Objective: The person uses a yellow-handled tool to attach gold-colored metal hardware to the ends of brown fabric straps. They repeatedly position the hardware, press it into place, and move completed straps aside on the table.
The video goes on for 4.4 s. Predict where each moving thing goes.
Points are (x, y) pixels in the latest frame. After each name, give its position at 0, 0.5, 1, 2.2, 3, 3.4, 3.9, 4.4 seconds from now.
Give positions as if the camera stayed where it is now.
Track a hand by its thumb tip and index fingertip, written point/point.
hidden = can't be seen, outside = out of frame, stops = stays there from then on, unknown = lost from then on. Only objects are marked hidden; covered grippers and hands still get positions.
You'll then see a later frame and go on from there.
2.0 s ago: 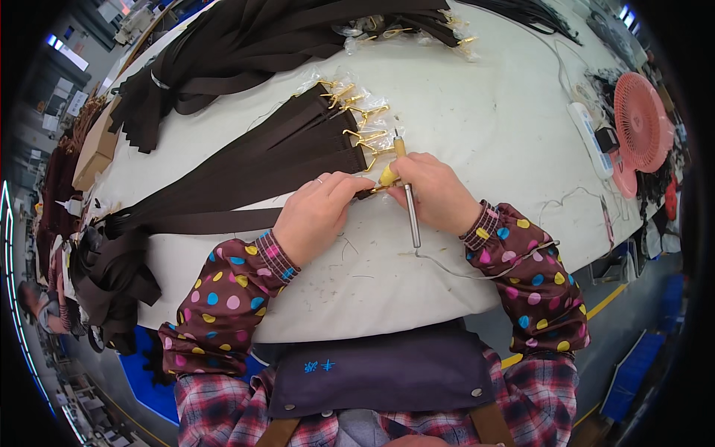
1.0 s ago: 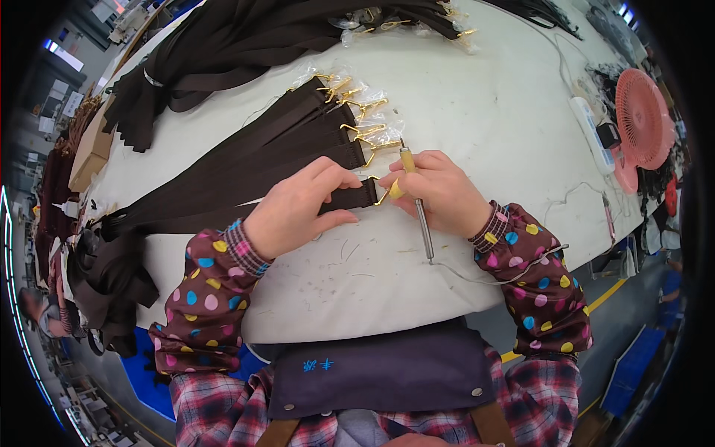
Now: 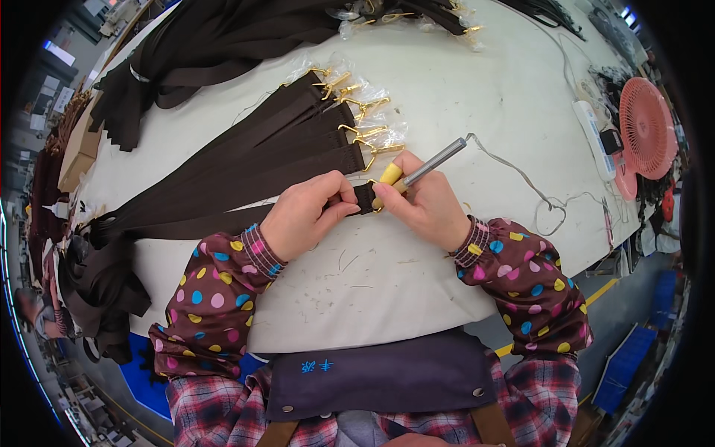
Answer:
brown strap with gold clasp: (240, 220) (238, 220) (227, 218) (221, 214) (235, 211) stops
left hand: (347, 208)/(345, 200) (351, 209)/(343, 199) (343, 230)/(342, 213) (352, 202)/(346, 193) (352, 185)/(344, 183) (348, 194)/(343, 181) stops

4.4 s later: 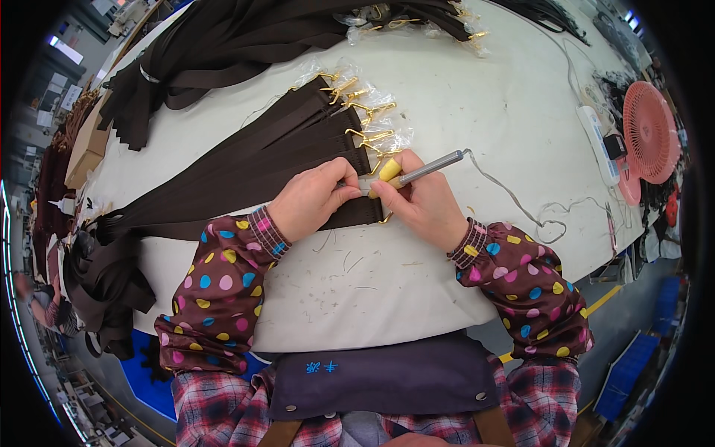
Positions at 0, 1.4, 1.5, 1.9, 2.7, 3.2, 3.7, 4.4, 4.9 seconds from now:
yellow-handled corded heat tool: (419, 172) (430, 183) (428, 182) (423, 185) (420, 185) (428, 178) (424, 178) (428, 175) (420, 172)
brown strap with gold clasp: (240, 210) (245, 215) (245, 214) (244, 215) (243, 216) (349, 199) (349, 209) (352, 204) (350, 203)
left hand: (356, 195)/(347, 185) (352, 209)/(348, 201) (351, 206)/(346, 201) (352, 201)/(348, 199) (351, 201)/(348, 201) (356, 209)/(358, 195) (361, 203)/(360, 194) (360, 187)/(353, 184) (356, 181)/(350, 179)

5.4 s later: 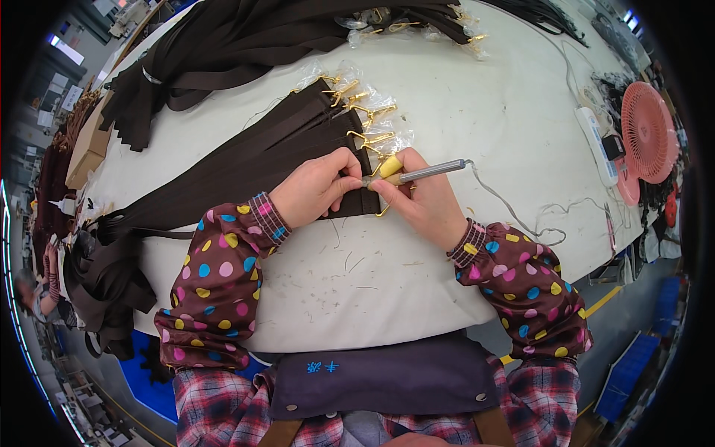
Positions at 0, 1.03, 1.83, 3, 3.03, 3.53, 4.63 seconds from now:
yellow-handled corded heat tool: (419, 173) (441, 168) (422, 171) (415, 208) (414, 206) (424, 163) (426, 171)
brown strap with gold clasp: (351, 205) (362, 207) (360, 204) (314, 278) stops
brown strap with gold clasp: (248, 188) (248, 188) (248, 188) (234, 219) (235, 219) (233, 217) (236, 212)
right hand: (375, 186)/(391, 178) (389, 174)/(403, 171) (379, 181)/(395, 175) (395, 199)/(391, 185) (396, 197)/(390, 183) (378, 185)/(385, 180) (380, 188)/(393, 183)

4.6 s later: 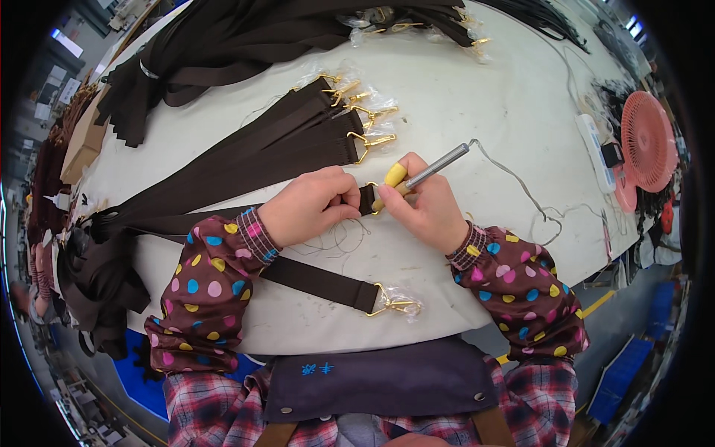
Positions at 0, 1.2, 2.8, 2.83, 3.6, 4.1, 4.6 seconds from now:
yellow-handled corded heat tool: (426, 173) (423, 174) (419, 169) (419, 169) (418, 166) (413, 167) (410, 167)
left hand: (352, 214)/(348, 205) (351, 221)/(347, 205) (344, 179)/(340, 179) (344, 180)/(339, 179) (341, 192)/(337, 184) stops
right hand: (378, 190)/(392, 185) (376, 194)/(389, 187) (373, 179)/(390, 174) stops

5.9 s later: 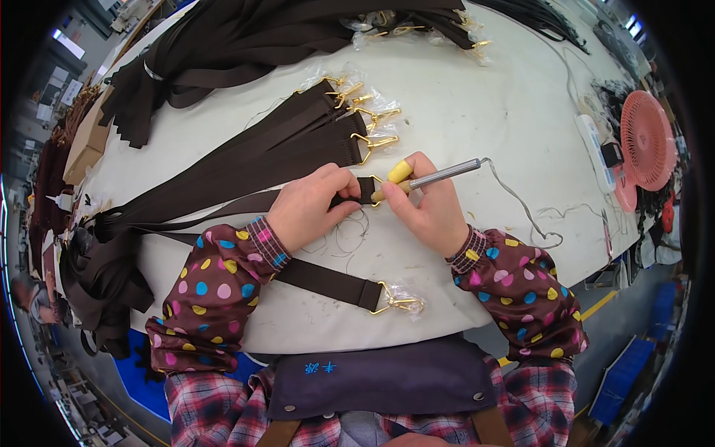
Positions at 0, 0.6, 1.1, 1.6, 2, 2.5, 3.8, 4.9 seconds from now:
yellow-handled corded heat tool: (432, 178) (416, 183) (415, 183) (420, 166) (418, 166) (416, 166) (422, 173) (424, 171)
brown strap with gold clasp: (248, 205) (246, 203) (246, 203) (247, 202) (248, 201) (247, 202) (343, 201) (346, 200)
left hand: (353, 210)/(347, 195) (346, 200)/(340, 192) (346, 197)/(339, 191) (349, 165)/(343, 168) (348, 165)/(342, 167) unknown
right hand: (381, 190)/(395, 180) (368, 195)/(387, 184) (371, 195)/(385, 184) (376, 174)/(390, 167) (374, 174)/(390, 167) (373, 174)/(390, 167) (377, 186)/(390, 181) (375, 182)/(389, 176)

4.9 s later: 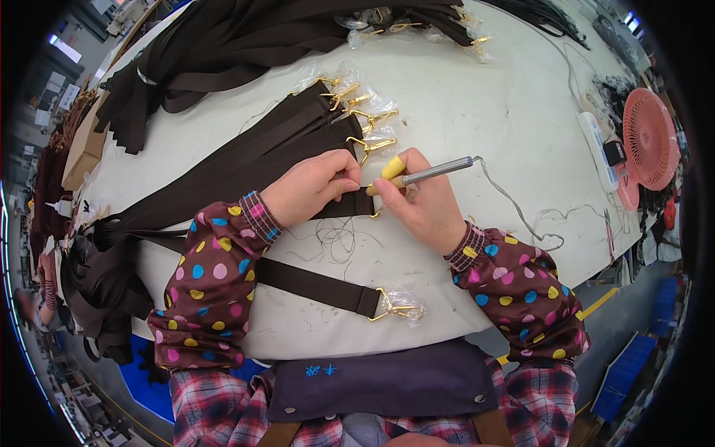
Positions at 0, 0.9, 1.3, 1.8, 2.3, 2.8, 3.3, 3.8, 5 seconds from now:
yellow-handled corded heat tool: (425, 174) (415, 176) (430, 176) (407, 176) (411, 196) (417, 177) (415, 179) (414, 180) (415, 174)
brown strap with gold clasp: (344, 207) (344, 205) (353, 214) (312, 261) stops
brown strap with gold clasp: (248, 183) (248, 183) (248, 183) (213, 212) (209, 219) (217, 218) stops
left hand: (355, 186)/(350, 183) (354, 182)/(350, 180) (354, 204)/(349, 189) (328, 205)/(322, 177) (345, 222)/(349, 204) (345, 218)/(340, 207) (345, 215)/(340, 204) (342, 213)/(340, 203) (342, 182)/(334, 184)
right hand: (375, 186)/(389, 179) (370, 186)/(384, 178) (382, 183)/(396, 176) (386, 170)/(384, 156) (392, 187)/(384, 171) (366, 194)/(378, 189) (367, 198)/(382, 191) (368, 198)/(382, 191) (366, 184)/(383, 176)

